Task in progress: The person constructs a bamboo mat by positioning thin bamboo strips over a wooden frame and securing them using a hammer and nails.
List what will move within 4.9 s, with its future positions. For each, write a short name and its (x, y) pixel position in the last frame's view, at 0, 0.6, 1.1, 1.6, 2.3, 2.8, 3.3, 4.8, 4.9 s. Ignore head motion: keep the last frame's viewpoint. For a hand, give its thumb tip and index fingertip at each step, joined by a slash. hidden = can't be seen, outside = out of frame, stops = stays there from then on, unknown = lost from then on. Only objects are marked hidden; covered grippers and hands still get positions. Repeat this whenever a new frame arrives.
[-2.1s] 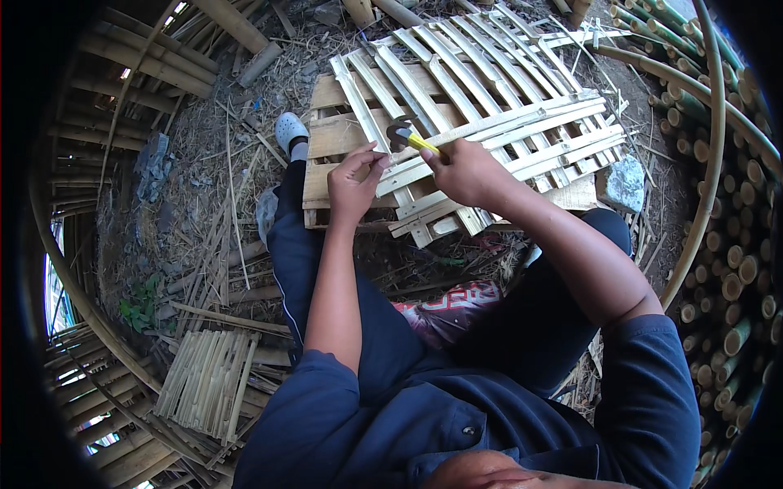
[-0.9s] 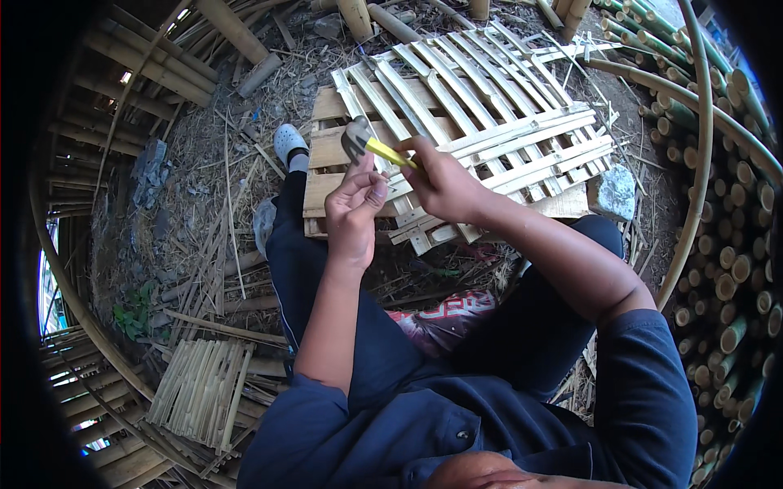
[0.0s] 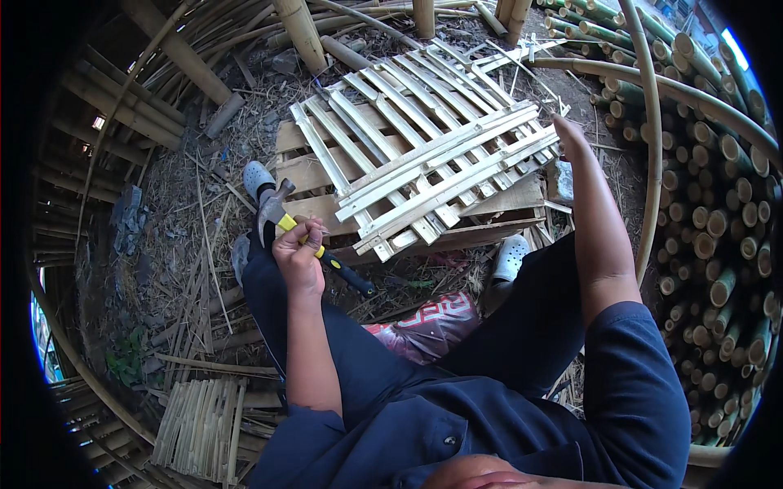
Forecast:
claw hammer with yellow and black handle: (308, 242) (334, 235) (336, 237) (323, 232) (272, 123) (309, 128) (339, 254) (398, 253) (401, 252)
bamboo slat mat panel: (426, 144) (422, 142) (419, 145) (417, 141) (441, 136) (440, 157) (439, 166) stops
left hand: (321, 226)/(320, 222) (336, 235)/(334, 235) (346, 238)/(345, 236) (343, 224)/(341, 224) (288, 137)/(288, 138) (317, 141)/(316, 141) (340, 232)/(337, 232) (404, 240)/(402, 235) (410, 238)/(407, 232)
right hand: (557, 113)/(565, 125) (486, 90)/(508, 102) (488, 92)/(515, 107) (494, 95)/(518, 111) (540, 155)/(542, 186) (516, 188)/(517, 212) (509, 193)/(524, 216) (544, 103)/(544, 111) (545, 104)/(545, 111)

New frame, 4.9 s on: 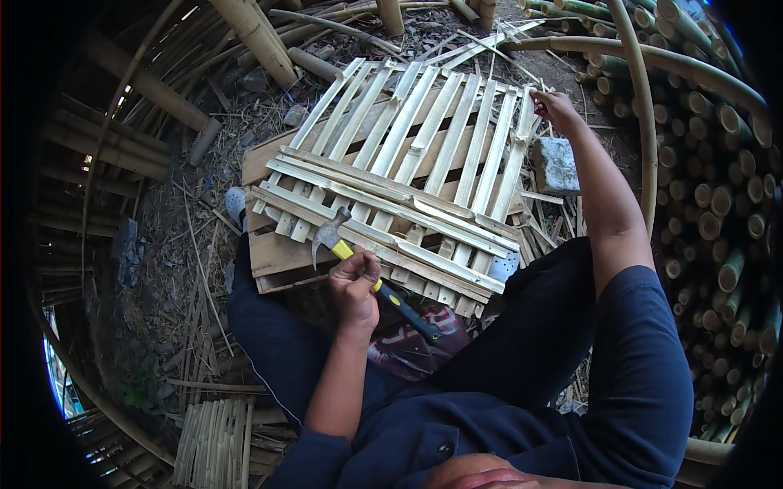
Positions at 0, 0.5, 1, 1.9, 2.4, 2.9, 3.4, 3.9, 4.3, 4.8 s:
claw hammer with yellow and black handle: (369, 276) (342, 269) (250, 213) (248, 197) (242, 177) (235, 178) (232, 196) (334, 224) (411, 198) (555, 174)
bamboo slat mat panel: (406, 177) (428, 182) (381, 167) (356, 164) (367, 152) (376, 159) (376, 167) (387, 178) (387, 178) (377, 156)
left hand: (378, 261)/(374, 255) (349, 241)/(348, 235) (263, 190)/(267, 180) (263, 178)/(264, 176) (264, 157)/(265, 152) (254, 166)/(255, 165) (252, 181)/(252, 178) (358, 194)/(360, 195) (431, 193)/(433, 181) (453, 189)/(456, 186)
right hand: (529, 90)/(530, 98) (554, 89)/(558, 96) (544, 112)/(547, 117) (526, 153)/(527, 158) (527, 124)/(521, 134) (508, 186)/(505, 195) (490, 215)/(515, 213) (466, 180)/(482, 175) (413, 257)/(416, 255) (552, 206)/(550, 210)

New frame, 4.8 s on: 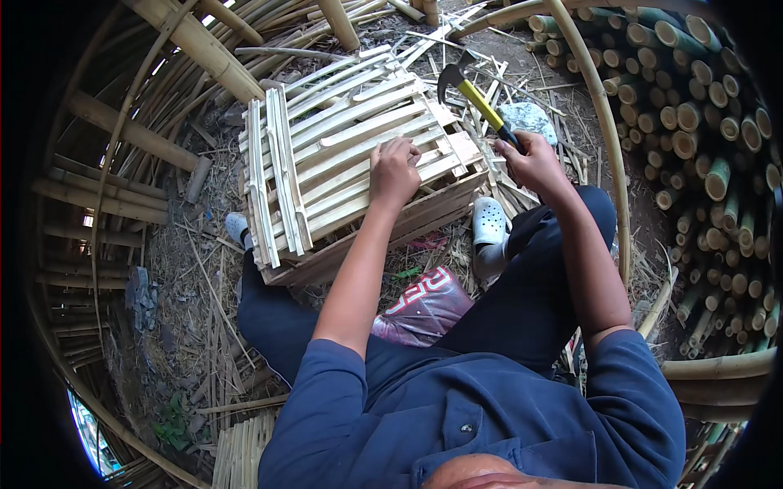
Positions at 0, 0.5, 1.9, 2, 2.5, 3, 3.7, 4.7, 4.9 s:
claw hammer with yellow and black handle: (492, 117) (498, 152) (488, 187) (487, 168) (495, 152) (496, 158) (476, 125) (434, 87) (427, 87)
left hand: (413, 158)/(414, 154) (409, 163)/(411, 162) (413, 165)/(414, 160) (409, 165)/(408, 160) (406, 166)/(408, 162) (408, 163)/(408, 160) (399, 160)/(397, 159) (335, 235)/(331, 232) (328, 230)/(324, 225)
right hand: (496, 143)/(500, 151) (510, 169)/(523, 171) (497, 201)/(510, 212) (495, 188)/(510, 203) (497, 188)/(508, 204) (493, 193)/(504, 203) (480, 150)/(491, 165) (419, 108)/(437, 107) (416, 111)/(427, 108)

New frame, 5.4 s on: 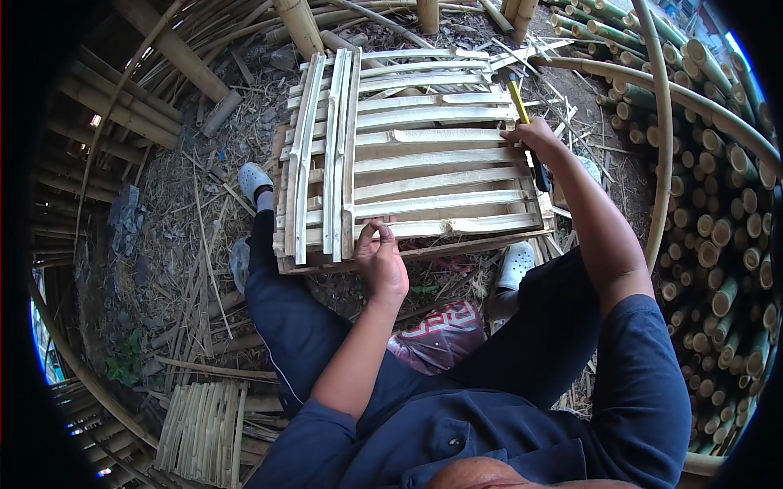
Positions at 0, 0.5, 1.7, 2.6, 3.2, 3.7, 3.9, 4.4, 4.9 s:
claw hammer with yellow and black handle: (522, 116) (535, 102) (546, 212) (575, 147) (575, 138) (574, 158) (566, 187) (551, 204) (573, 179)
bamboo slat mat panel: (406, 149) (411, 143) (431, 181) (431, 179) (428, 182) (405, 174) (392, 167) (402, 173) (411, 176)
left hand: (388, 226)/(381, 221) (385, 216)/(387, 212) (343, 211)/(349, 205) (388, 247)/(384, 239) (384, 234)/(382, 230) (317, 218)/(319, 213) (289, 206)/(291, 200) (306, 195)/(308, 192) (286, 228)/(277, 216)
right hand: (501, 134)/(512, 139) (508, 120)/(527, 124) (521, 220)/(531, 236) (554, 151)/(566, 158) (557, 151)/(561, 152) (546, 160)/(552, 164) (533, 189)/(543, 194) (520, 211)/(529, 219) (551, 185)/(559, 198)

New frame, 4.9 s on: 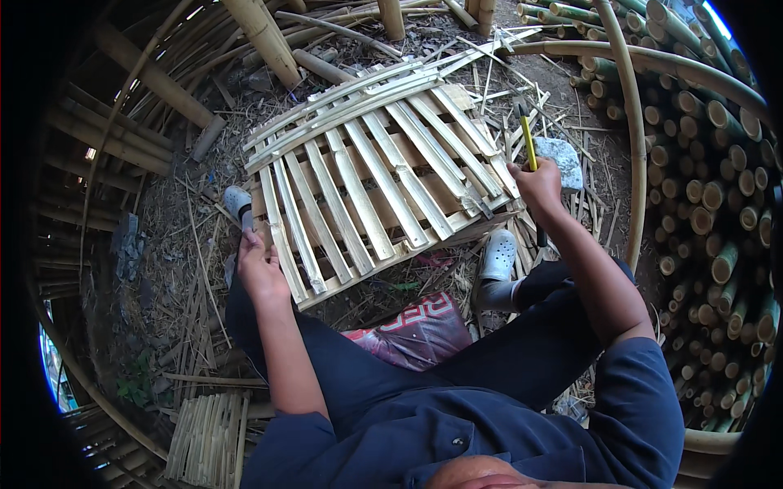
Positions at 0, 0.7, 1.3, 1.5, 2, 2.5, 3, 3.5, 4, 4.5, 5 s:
claw hammer with yellow and black handle: (531, 156) (486, 116) (464, 112) (460, 110) (470, 128) (451, 181) (480, 163) (490, 153) (483, 165) (438, 219) (491, 130)
bamboo slat mat panel: (373, 177) (364, 175) (360, 169) (352, 171) (357, 165) (358, 176) (350, 175) (349, 175) (348, 177) (351, 187) (364, 186)
left hand: (259, 236)/(252, 226) (337, 283)/(330, 281) (297, 278)/(299, 270) (269, 268)/(271, 262) (227, 233)/(232, 219) (227, 220)/(233, 207) (209, 229)/(213, 223) (211, 237)/(213, 230) (210, 251)/(213, 243) (235, 259)/(236, 253) (264, 208)/(262, 203)
right hand: (509, 166)/(520, 178) (470, 131)/(485, 134) (459, 134)/(470, 132) (455, 134)/(464, 134) (462, 155)/(467, 153) (437, 195)/(445, 204) (446, 186)/(461, 197) (458, 177)/(474, 187) (451, 191)/(467, 203) (439, 235)/(453, 235) (465, 143)/(478, 150)

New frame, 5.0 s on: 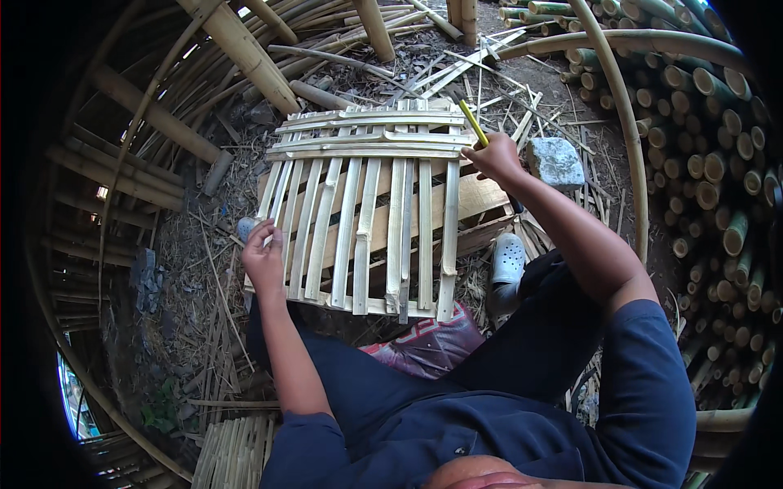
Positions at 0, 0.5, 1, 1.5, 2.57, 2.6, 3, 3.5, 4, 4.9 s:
claw hammer with yellow and black handle: (481, 137) (471, 144) (461, 142) (461, 144) (470, 135) (475, 135) (488, 159) (482, 160) stops
left hand: (273, 235)/(271, 231) (411, 145)/(414, 143) (440, 154)/(437, 149) (439, 154)/(438, 149) (444, 158)/(442, 155) (445, 158)/(443, 155) (450, 158)/(442, 161) (453, 158)/(441, 163) (451, 158)/(440, 161) (447, 156)/(440, 153)
right hand: (458, 154)/(471, 159) (452, 158)/(469, 166) (451, 162)/(469, 165) (449, 161)/(469, 166) (456, 141)/(473, 158) (460, 140)/(476, 157) (491, 167)/(496, 165) (484, 167)/(496, 175) stops

